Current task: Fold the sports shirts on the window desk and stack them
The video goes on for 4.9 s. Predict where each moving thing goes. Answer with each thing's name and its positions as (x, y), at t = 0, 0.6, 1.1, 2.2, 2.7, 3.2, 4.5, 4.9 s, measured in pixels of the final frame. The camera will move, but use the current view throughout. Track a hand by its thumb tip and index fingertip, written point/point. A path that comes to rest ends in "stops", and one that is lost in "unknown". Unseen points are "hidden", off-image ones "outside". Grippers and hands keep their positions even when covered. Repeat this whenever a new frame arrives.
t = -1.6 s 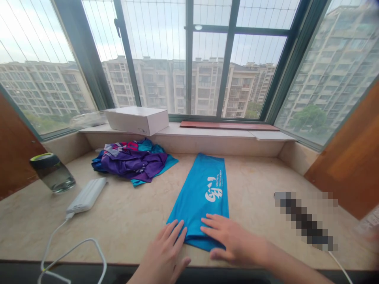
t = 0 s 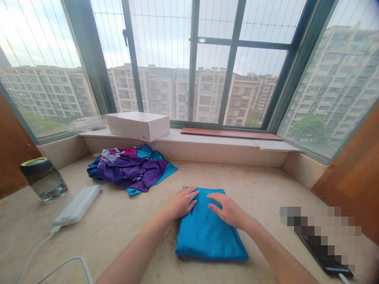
bright blue sports shirt with white logo: (208, 224) (208, 204) (201, 208) (212, 203) (205, 200) (205, 200) (217, 214) (216, 216)
left hand: (195, 201)/(200, 194) (188, 194)/(188, 187) (193, 200)/(194, 194) (199, 195)/(201, 196) (189, 191)/(183, 179) (198, 198)/(200, 193) (215, 208)/(217, 202) (213, 202)/(211, 196)
right hand: (210, 207)/(206, 195) (209, 227)/(201, 215) (211, 251)/(199, 226) (228, 205)/(226, 188) (222, 190)/(222, 182) (213, 218)/(209, 199) (223, 193)/(213, 193) (226, 194)/(217, 186)

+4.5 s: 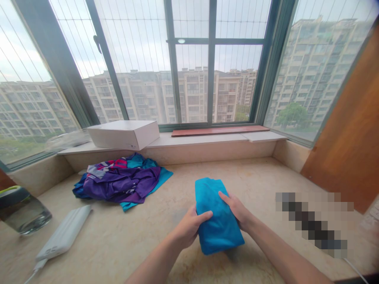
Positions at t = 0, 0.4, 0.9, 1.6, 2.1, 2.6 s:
bright blue sports shirt with white logo: (216, 215) (215, 217) (210, 222) (224, 196) (224, 175) (236, 164)
left hand: (213, 209)/(215, 203) (210, 204)/(208, 198) (198, 194)/(199, 194) (193, 194)/(193, 196) (195, 197)/(196, 200) (194, 199)/(196, 202)
right hand: (219, 192)/(210, 194) (222, 193)/(213, 186) (212, 208)/(204, 198) (212, 202)/(213, 190) (215, 184)/(213, 177) (225, 167)/(225, 164)

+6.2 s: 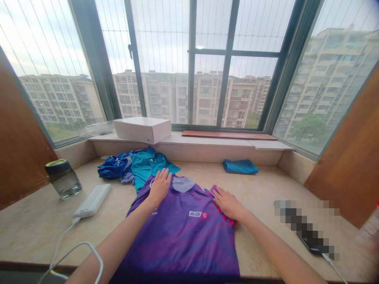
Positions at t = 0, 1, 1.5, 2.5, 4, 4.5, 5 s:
purple sports shirt with pink striped sleeve: (184, 229) (203, 227) (202, 228) (200, 223) (199, 228) (201, 230) (196, 228)
left hand: (165, 183)/(172, 175) (187, 188)/(183, 176) (187, 189)/(181, 180) (179, 184)/(175, 177) stops
right hand: (214, 200)/(211, 191) (218, 185)/(219, 179) (213, 177)/(212, 179) (212, 179)/(211, 174) (221, 197)/(219, 186) (239, 176)/(237, 176) (213, 191)/(212, 183)

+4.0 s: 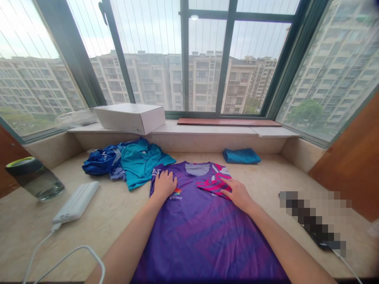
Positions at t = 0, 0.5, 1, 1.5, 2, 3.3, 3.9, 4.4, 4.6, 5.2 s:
purple sports shirt with pink striped sleeve: (198, 221) (199, 225) (197, 221) (196, 218) (197, 218) (201, 220) (201, 216) (197, 208) stops
left hand: (176, 177)/(172, 174) (175, 178)/(172, 175) (176, 176)/(173, 172) (176, 176)/(171, 170) (172, 180)/(166, 180) (189, 185)/(190, 181) (189, 184)/(186, 174) (176, 168)/(177, 161) (171, 165)/(173, 164) (169, 166)/(171, 166)
right hand: (221, 190)/(220, 179) (242, 169)/(239, 168) (213, 185)/(212, 176) (212, 180)/(215, 171) (209, 182)/(212, 173) (209, 184)/(211, 174) unknown

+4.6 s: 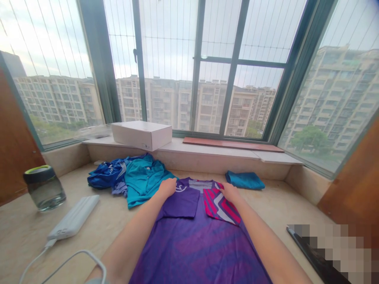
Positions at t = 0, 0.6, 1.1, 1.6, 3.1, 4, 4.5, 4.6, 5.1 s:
purple sports shirt with pink striped sleeve: (198, 233) (199, 236) (199, 220) (199, 251) (206, 226) (206, 236) (213, 240) (214, 241) (216, 228)
left hand: (174, 184)/(176, 183) (172, 185)/(174, 184) (176, 160)/(176, 158) (164, 216)/(175, 206) (162, 200)/(165, 200) (148, 238)/(158, 234) (166, 259)/(183, 243) (161, 243)/(178, 229) (171, 234)/(178, 233)
right hand: (221, 188)/(220, 185) (223, 188)/(222, 188) (225, 166)/(223, 165) (228, 225)/(222, 216) (246, 206)/(242, 205) (258, 282)/(247, 278) (253, 236)/(246, 229) (240, 245)/(233, 235) outside/(200, 259)

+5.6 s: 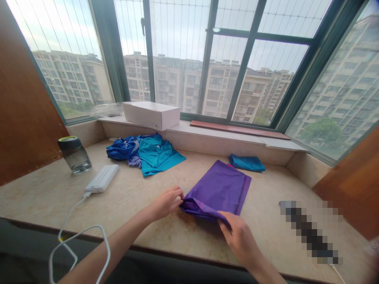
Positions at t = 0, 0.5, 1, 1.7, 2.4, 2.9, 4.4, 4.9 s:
purple sports shirt with pink striped sleeve: (218, 192) (222, 188) (222, 192) (207, 211) (205, 216) (203, 206) (200, 190) (197, 189)
left hand: (183, 200)/(183, 202) (195, 197)/(195, 192) (195, 200)/(193, 201) (161, 214)/(173, 211) (167, 230)/(181, 226) (173, 223)/(180, 212) (162, 186)/(168, 184) (159, 196)/(163, 193)
right hand: (221, 222)/(214, 215) (236, 194)/(231, 192) (240, 203)/(235, 199) (212, 278)/(202, 255) outside/(207, 282) (193, 267)/(183, 242) (249, 184)/(245, 187) (234, 187)/(235, 181)

